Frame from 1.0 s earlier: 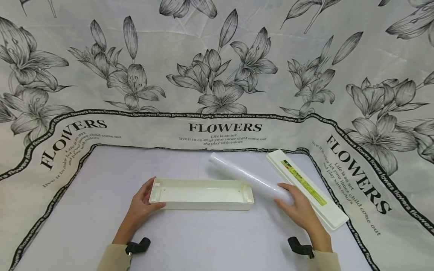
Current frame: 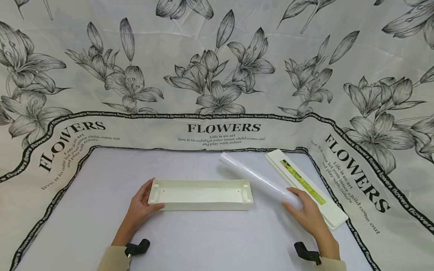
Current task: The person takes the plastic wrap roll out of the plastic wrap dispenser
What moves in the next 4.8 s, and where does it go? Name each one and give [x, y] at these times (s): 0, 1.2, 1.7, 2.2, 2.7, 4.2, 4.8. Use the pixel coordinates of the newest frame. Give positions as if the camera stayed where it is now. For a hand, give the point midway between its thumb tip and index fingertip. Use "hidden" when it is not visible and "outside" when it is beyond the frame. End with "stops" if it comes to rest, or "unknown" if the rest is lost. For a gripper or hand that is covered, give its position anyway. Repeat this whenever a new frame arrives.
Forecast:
plastic wrap roll: [260, 180] [268, 181] [269, 184] [270, 186] [271, 188] [274, 191] [275, 191]
right hand: [291, 194] [299, 197] [299, 199] [299, 201] [301, 204] [303, 207] [303, 209]

